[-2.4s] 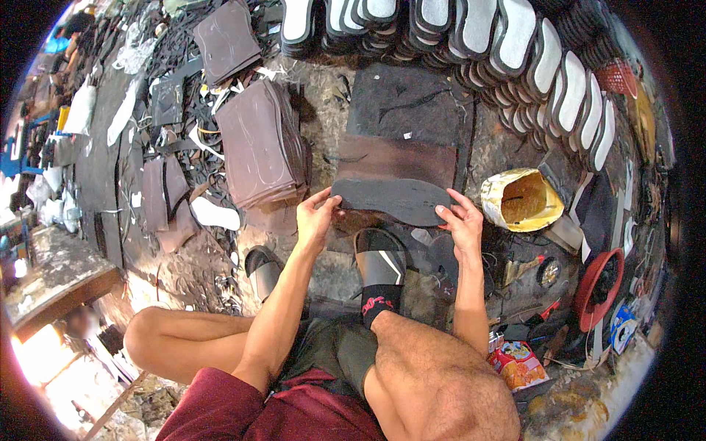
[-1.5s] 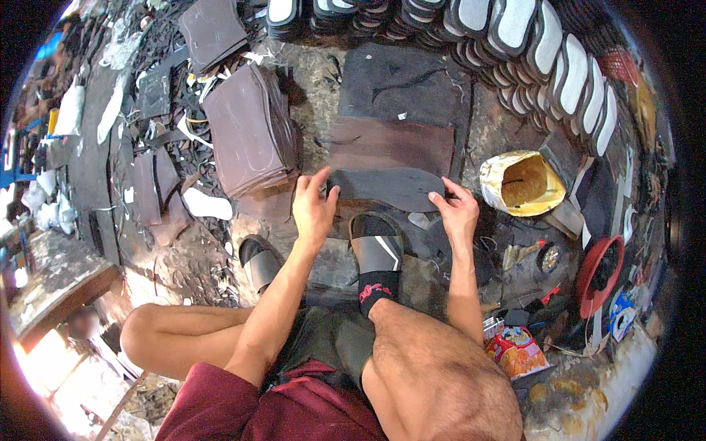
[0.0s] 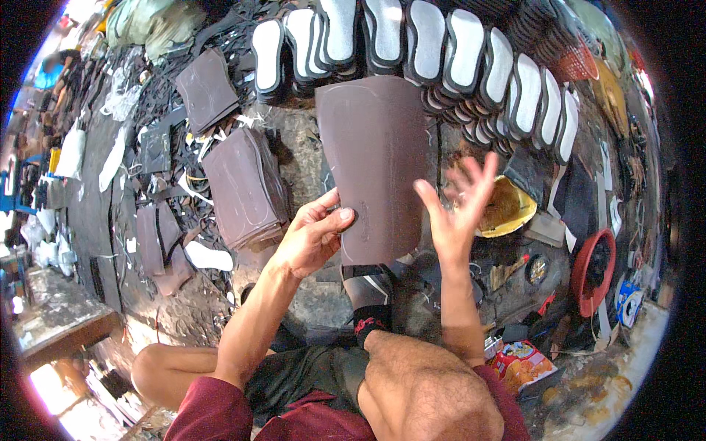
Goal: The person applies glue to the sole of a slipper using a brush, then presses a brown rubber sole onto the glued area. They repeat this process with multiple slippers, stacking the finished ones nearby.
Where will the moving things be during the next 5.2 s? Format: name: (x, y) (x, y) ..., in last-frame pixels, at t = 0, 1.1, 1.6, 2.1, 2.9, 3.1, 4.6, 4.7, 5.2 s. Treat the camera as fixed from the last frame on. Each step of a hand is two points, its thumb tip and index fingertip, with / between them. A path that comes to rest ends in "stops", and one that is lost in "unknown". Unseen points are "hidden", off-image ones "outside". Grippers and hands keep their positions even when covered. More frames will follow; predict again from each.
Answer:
brown rubber sheet: (373, 168) (362, 194) (362, 194) (362, 194) (362, 194) (362, 194) (311, 230) (301, 234) (260, 295)
black slipper sole with white face: hidden (426, 276) (424, 227) (389, 242) (364, 196) (363, 202) hidden hidden (320, 234)
left hand: (351, 212)/(362, 186) (407, 269)/(399, 232) (355, 259)/(374, 249) (333, 233)/(327, 221) (313, 188)/(305, 183) (315, 197)/(307, 187) (295, 185)/(313, 182) (278, 182)/(301, 176) (288, 168)/(313, 203)
right hand: (421, 188)/(475, 152) (426, 290)/(439, 255) (484, 237)/(489, 222) (435, 242)/(444, 220) (417, 196)/(423, 183) (408, 202)/(415, 189) (349, 311)/(347, 286) (355, 332)/(347, 299) (372, 292)/(390, 277)

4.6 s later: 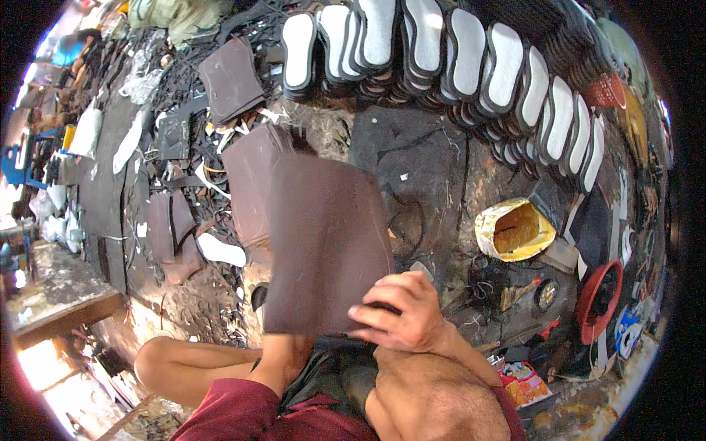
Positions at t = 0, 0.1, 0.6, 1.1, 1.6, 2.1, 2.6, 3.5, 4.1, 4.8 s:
brown rubber sheet: (328, 247) (320, 251) (284, 325) (289, 305) (294, 301) (377, 252) (382, 228) (326, 209) (168, 226) (168, 226)
black slipper sole with white face: hidden hidden (339, 259) (360, 248) (369, 237) hidden hidden hidden hidden hidden
left hand: (311, 188)/(330, 186) (294, 189)/(319, 184) (306, 182)/(333, 226) (309, 190)/(390, 181) (313, 188)/(399, 175) (346, 272)/(341, 133) (350, 172)/(349, 164) (259, 218)/(260, 211) (318, 241)/(308, 222) (380, 277)/(391, 220)
right hand: (360, 330)/(361, 307) (366, 357)/(362, 327) (390, 326)/(411, 314) (368, 311)/(393, 304) (365, 284)/(405, 283) (403, 236)/(411, 207) (385, 160)/(388, 152) (453, 194)/(461, 174) (330, 233)/(334, 218) (410, 220)/(397, 206)

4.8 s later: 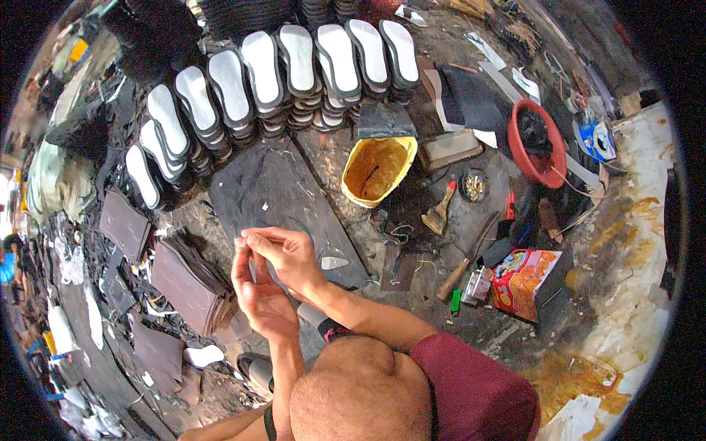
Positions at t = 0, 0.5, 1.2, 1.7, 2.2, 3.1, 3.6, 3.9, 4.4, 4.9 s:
left hand: (241, 286)/(238, 246) (258, 287)/(217, 256) (250, 283)/(210, 255) (238, 282)/(209, 252) (233, 302)/(227, 249) (213, 298)/(193, 283) (224, 299)/(211, 285) (226, 292)/(219, 279) (220, 288)/(208, 266) (241, 289)/(224, 261)
right hand: (252, 236)/(243, 233) (279, 209)/(267, 192) (265, 242)/(255, 226) (252, 276)/(246, 263) (259, 265)/(245, 260) (245, 271)/(236, 255) (250, 283)/(246, 271) (252, 273)/(247, 263) (261, 264)/(254, 247) (249, 295)/(240, 283)

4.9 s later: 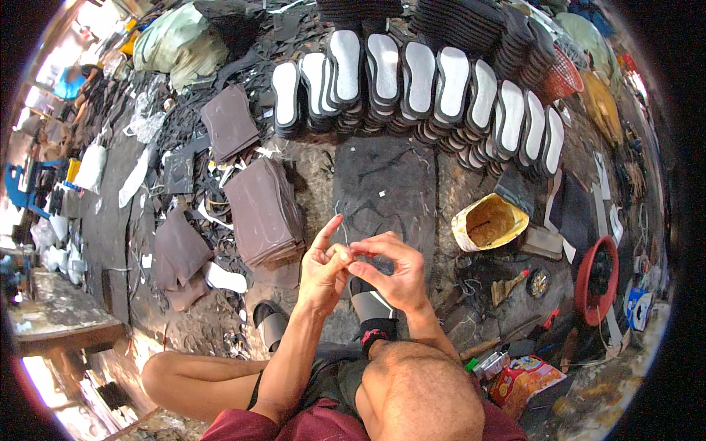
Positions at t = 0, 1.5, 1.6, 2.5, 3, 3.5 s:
brown rubber sheet: (261, 209) (261, 209) (258, 212) (388, 230) (382, 217) (382, 217)
left hand: (350, 251)/(336, 217) (245, 205)/(238, 207) (241, 205)/(232, 204) (333, 112)/(319, 106) (359, 89)/(338, 88) (346, 77)/(339, 83)
right hand: (357, 261)/(357, 247) (411, 275)/(409, 262) (410, 272)/(407, 260) (415, 249)/(419, 244) (405, 234)/(439, 213) (377, 110)/(377, 85)

